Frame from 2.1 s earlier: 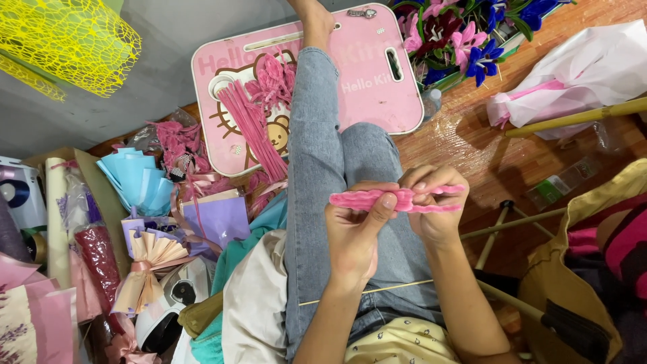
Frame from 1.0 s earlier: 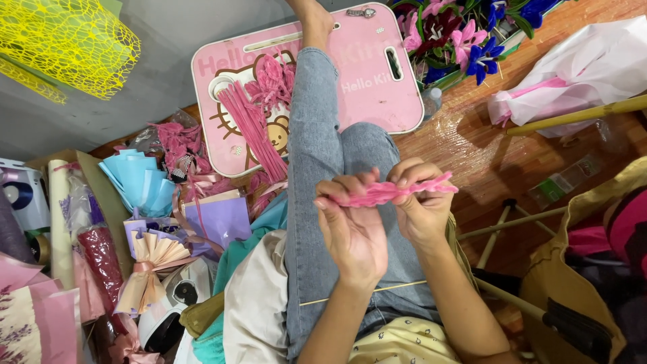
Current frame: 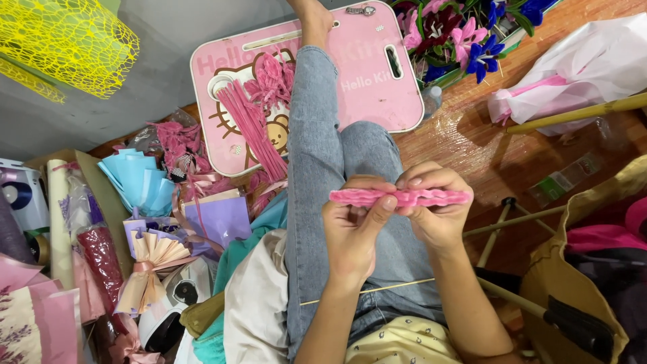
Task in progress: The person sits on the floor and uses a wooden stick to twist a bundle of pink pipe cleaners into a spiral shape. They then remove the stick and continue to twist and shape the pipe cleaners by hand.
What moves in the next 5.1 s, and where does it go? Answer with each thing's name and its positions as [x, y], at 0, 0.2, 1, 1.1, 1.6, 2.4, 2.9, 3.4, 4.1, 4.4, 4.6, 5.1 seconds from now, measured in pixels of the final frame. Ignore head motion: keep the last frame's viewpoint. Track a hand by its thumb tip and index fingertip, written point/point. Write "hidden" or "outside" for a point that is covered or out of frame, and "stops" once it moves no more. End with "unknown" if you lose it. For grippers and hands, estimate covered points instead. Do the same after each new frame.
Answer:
twisted pink pipe cleaner bundle: [401, 198] [401, 205] [404, 203] [405, 204] [404, 200] [354, 175] [380, 193] [374, 176] [367, 177] [382, 199] [372, 186] [374, 179]
left hand: [393, 194]/[389, 188] [395, 199]/[390, 195] [401, 205]/[393, 197] [402, 203]/[395, 196] [400, 198]/[394, 191] [363, 166]/[363, 168] [383, 186]/[377, 185] [370, 163]/[372, 171] [360, 174]/[362, 179] [387, 194]/[378, 198] [376, 183]/[367, 184] [373, 176]/[368, 189]
right hand: [399, 212]/[415, 189] [411, 220]/[419, 199] [415, 199]/[418, 194] [416, 199]/[419, 195] [418, 190]/[419, 188] [370, 157]/[360, 169] [376, 183]/[378, 171] [368, 178]/[379, 189] [374, 157]/[373, 164] [372, 180]/[380, 189] [372, 170]/[368, 179] [375, 186]/[370, 194]

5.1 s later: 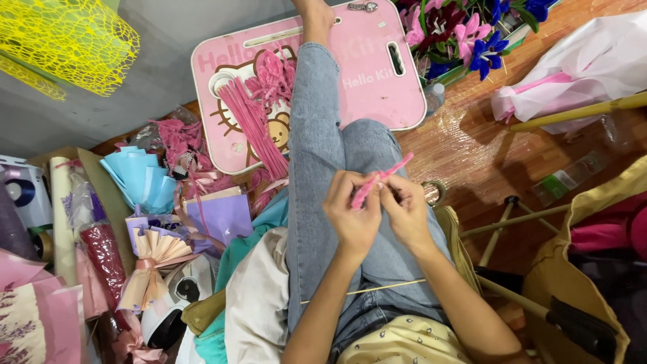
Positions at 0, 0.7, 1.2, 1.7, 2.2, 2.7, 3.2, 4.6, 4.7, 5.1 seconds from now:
twisted pink pipe cleaner bundle: [376, 178] [362, 180] [367, 189] [372, 192] [378, 199] [374, 199] [363, 182] [388, 177] [392, 175] [387, 173]
left hand: [375, 175]/[370, 188] [368, 171]/[356, 174] [374, 185]/[361, 186] [374, 188]/[369, 192] [373, 191]/[377, 209] [376, 187]/[378, 199] [353, 170]/[354, 180] [395, 200]/[383, 196] [393, 189]/[384, 187] [378, 180]/[376, 180]
right hand: [377, 184]/[371, 193] [368, 188]/[375, 174] [364, 197]/[374, 187] [371, 196]/[376, 185] [380, 194]/[380, 186] [377, 182]/[375, 181] [379, 177]/[377, 178] [375, 181]/[373, 168] [391, 163]/[387, 153] [394, 160]/[388, 149]

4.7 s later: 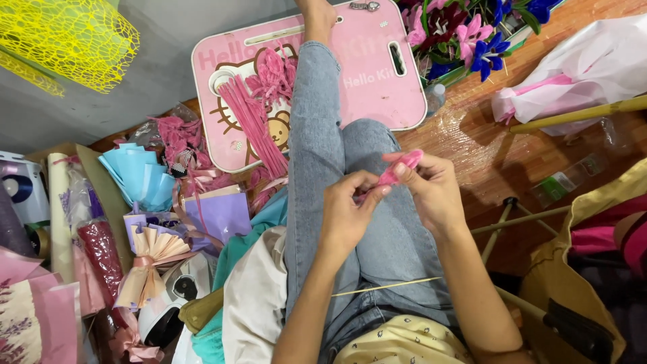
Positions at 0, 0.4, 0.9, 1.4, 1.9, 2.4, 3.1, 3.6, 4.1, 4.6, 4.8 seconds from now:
twisted pink pipe cleaner bundle: [392, 175] [387, 173] [387, 176] [385, 177] [372, 180] [379, 182] [376, 181] [367, 173] [348, 158] [349, 148] [348, 147]
left hand: [393, 189]/[384, 187] [378, 180]/[376, 180] [379, 181]/[377, 181] [377, 182]/[376, 180] [361, 180]/[361, 187] [387, 187]/[386, 200] [376, 181]/[378, 192] [370, 177]/[369, 184] [355, 166]/[347, 162] [347, 146]/[346, 146] [352, 144]/[351, 140]
right hand: [391, 164]/[388, 153] [394, 160]/[389, 149] [379, 172]/[387, 166] [370, 179]/[370, 170] [370, 174]/[371, 172] [372, 177]/[374, 171] [370, 173]/[380, 167] [358, 158]/[363, 155] [339, 144]/[339, 149] [348, 147]/[350, 141] [346, 153]/[348, 145]

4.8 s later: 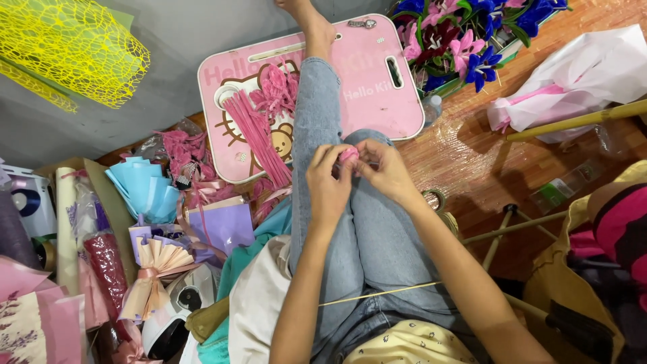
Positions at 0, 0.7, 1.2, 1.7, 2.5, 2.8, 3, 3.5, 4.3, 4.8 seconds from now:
twisted pink pipe cleaner bundle: [350, 157] [358, 168] [356, 160] [355, 161] [358, 166] [357, 165] [354, 165] [358, 177] [351, 180] [358, 173]
left hand: [354, 154]/[353, 150] [352, 159]/[358, 152] [363, 170]/[349, 165] [358, 166]/[357, 170] [359, 170]/[354, 171] [355, 166]/[352, 174] [352, 168]/[349, 175] [359, 175]/[355, 181] [353, 173]/[360, 169] [359, 172]/[361, 173]
right hand: [348, 163]/[350, 155] [346, 164]/[344, 163] [348, 155]/[356, 149] [349, 155]/[353, 151] [349, 165]/[352, 158] [354, 158]/[363, 156] [347, 162]/[353, 154] [348, 159]/[346, 162] [343, 167]/[340, 172] [352, 161]/[355, 162]

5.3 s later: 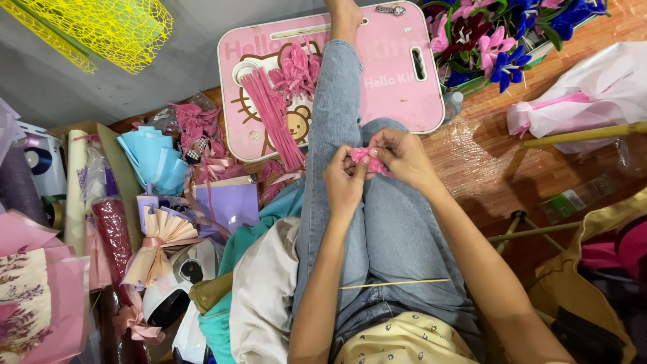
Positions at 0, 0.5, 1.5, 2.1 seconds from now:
twisted pink pipe cleaner bundle: [368, 159] [342, 148] [341, 153] [352, 155]
left hand: [368, 157]/[362, 159] [332, 146]/[330, 157] [343, 147]/[338, 153] [358, 152]/[349, 143]
right hand: [369, 154]/[369, 150] [366, 161]/[358, 150] [349, 161]/[351, 153] [354, 155]/[352, 159]

